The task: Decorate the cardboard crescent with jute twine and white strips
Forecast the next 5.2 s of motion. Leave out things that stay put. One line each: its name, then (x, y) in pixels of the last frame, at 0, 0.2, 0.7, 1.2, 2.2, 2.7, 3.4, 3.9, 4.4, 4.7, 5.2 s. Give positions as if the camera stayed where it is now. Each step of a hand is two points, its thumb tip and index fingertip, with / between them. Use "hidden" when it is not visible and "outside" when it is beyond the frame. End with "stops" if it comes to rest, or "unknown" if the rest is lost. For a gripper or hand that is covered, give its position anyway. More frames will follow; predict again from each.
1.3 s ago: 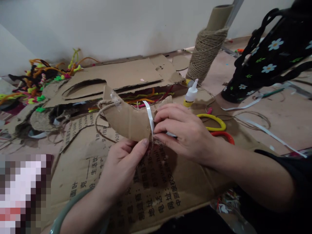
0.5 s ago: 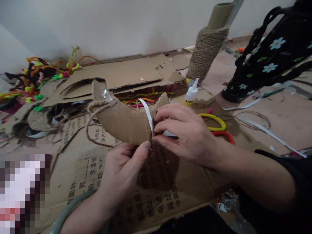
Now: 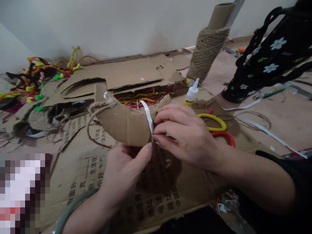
cardboard crescent with twine and white strip: (135, 127) (135, 127) (134, 127) (134, 128) (133, 129) (127, 128) (142, 118) (140, 120) (141, 120) (140, 120) (143, 121)
left hand: (155, 142)/(158, 135) (153, 142)/(155, 138) (151, 141)/(156, 138) (155, 142)/(157, 141) (153, 144)/(156, 142) unknown
right hand: (155, 133)/(156, 136) (156, 133)/(154, 135) (154, 135)/(155, 136) (154, 137)/(155, 136) (154, 134)/(157, 136) (152, 135)/(155, 134) (161, 125)/(163, 128) (157, 129)/(158, 128) (160, 126)/(161, 129) (160, 127)/(160, 130) (164, 127)/(165, 133)

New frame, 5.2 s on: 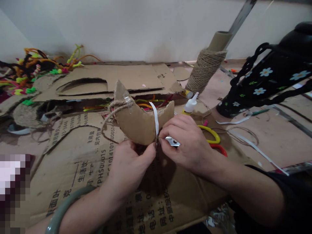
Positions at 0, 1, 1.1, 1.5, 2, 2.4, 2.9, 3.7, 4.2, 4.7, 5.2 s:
cardboard crescent with twine and white strip: (143, 128) (142, 128) (142, 128) (143, 128) (143, 128) (143, 128) (143, 128) (140, 126) (139, 124) (138, 125) (136, 125)
right hand: (163, 136)/(163, 142) (159, 137)/(161, 140) (160, 137)/(161, 141) (165, 132)/(166, 138) (164, 130)/(164, 133) (161, 133)/(161, 136) (161, 132)/(161, 134) (159, 140)/(151, 137) (163, 139)/(152, 137) (162, 141)/(149, 137) (162, 144)/(151, 146)

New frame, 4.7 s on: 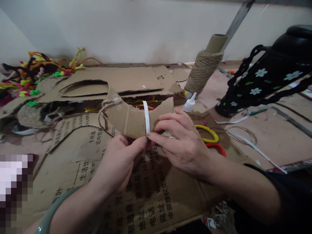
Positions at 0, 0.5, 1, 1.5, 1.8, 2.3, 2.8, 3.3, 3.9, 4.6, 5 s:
cardboard crescent with twine and white strip: (137, 124) (136, 124) (137, 125) (139, 128) (139, 127) (141, 128) (143, 129) (142, 128) (142, 126) (139, 126) (138, 126)
left hand: (155, 141)/(156, 131) (153, 134)/(152, 127) (152, 133)/(152, 123) (152, 133)/(151, 122) (152, 134)/(151, 125) (154, 140)/(152, 128) unknown
right hand: (161, 139)/(149, 136) (161, 143)/(151, 144) (175, 113)/(184, 88) (160, 127)/(160, 115) (171, 121)/(180, 93) (161, 138)/(147, 129) (165, 133)/(149, 123) (166, 134)/(149, 125) (164, 134)/(149, 125) (161, 135)/(156, 136) (158, 140)/(154, 139)

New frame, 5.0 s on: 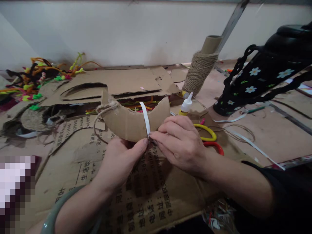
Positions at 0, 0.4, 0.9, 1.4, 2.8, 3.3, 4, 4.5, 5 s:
left hand: (151, 139)/(152, 131) (151, 139)/(154, 130) (155, 139)/(158, 132) (153, 140)/(156, 136) (155, 141)/(157, 137) (156, 141)/(157, 137) (154, 138)/(156, 137) (155, 140)/(158, 134) (155, 140)/(158, 136)
right hand: (156, 139)/(152, 138) (158, 134)/(153, 134) (157, 133)/(155, 135) (157, 133)/(157, 136) (160, 133)/(158, 137) (158, 134)/(158, 138) stops

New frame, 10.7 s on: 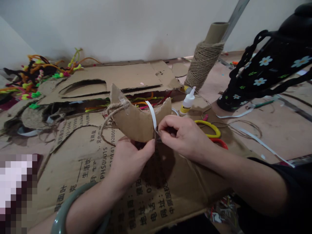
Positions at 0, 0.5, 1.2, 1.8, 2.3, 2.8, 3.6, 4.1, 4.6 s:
cardboard crescent with twine and white strip: (141, 126) (141, 126) (142, 126) (142, 126) (142, 127) (134, 123) (135, 123) (136, 124) (131, 121)
left hand: (157, 139)/(160, 134) (157, 138)/(160, 135) (157, 139)/(160, 135) (159, 140)/(161, 135) (159, 141)/(160, 136) (152, 137)/(152, 126) (147, 136)/(152, 129) (149, 137)/(153, 132) (150, 137)/(152, 126)
right hand: (163, 132)/(161, 137) (158, 131)/(159, 134) (158, 130)/(159, 133) (158, 131)/(159, 134) (160, 130)/(160, 134) (159, 132)/(147, 129) (159, 134)/(145, 124) (156, 139)/(143, 132) (157, 140)/(141, 134)

